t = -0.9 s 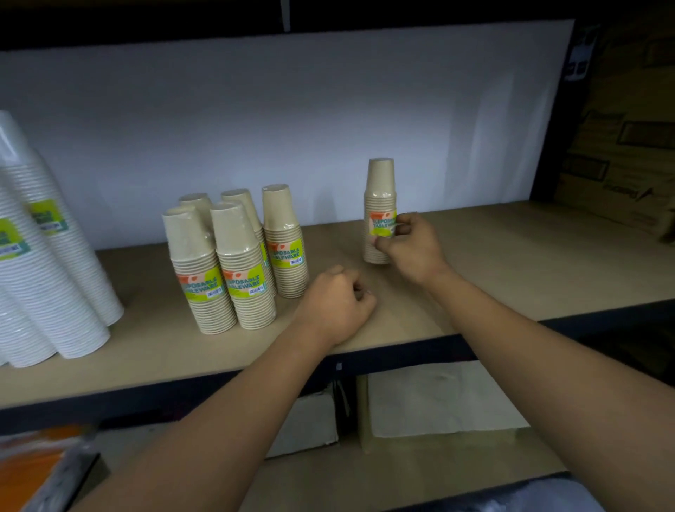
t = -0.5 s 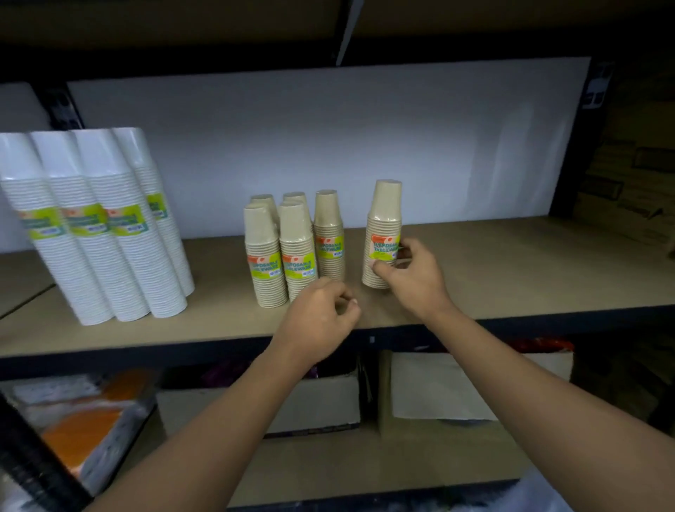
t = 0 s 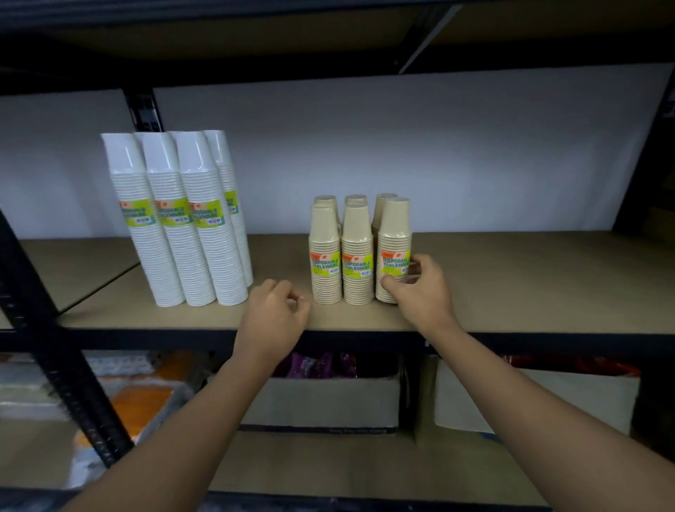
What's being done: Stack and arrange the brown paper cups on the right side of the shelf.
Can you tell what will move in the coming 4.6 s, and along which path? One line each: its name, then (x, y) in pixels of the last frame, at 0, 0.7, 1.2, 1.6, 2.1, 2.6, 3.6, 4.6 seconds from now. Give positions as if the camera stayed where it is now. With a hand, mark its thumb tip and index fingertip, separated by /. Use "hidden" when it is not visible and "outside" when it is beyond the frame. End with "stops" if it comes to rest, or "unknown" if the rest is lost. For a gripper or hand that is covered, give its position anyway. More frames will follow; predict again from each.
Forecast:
left hand: (299, 299)/(294, 307) (297, 297)/(290, 306) (289, 273)/(288, 292) (292, 234)/(311, 242) (303, 242)/(328, 249) (302, 239)/(323, 252) (130, 229)/(111, 219) (158, 237)/(124, 206)
right hand: (381, 275)/(400, 260) (378, 286)/(400, 263) (408, 254)/(413, 259) (419, 228)/(396, 237) (411, 236)/(387, 242) (412, 233)/(387, 241) (192, 215)/(214, 200) (206, 224)/(232, 201)

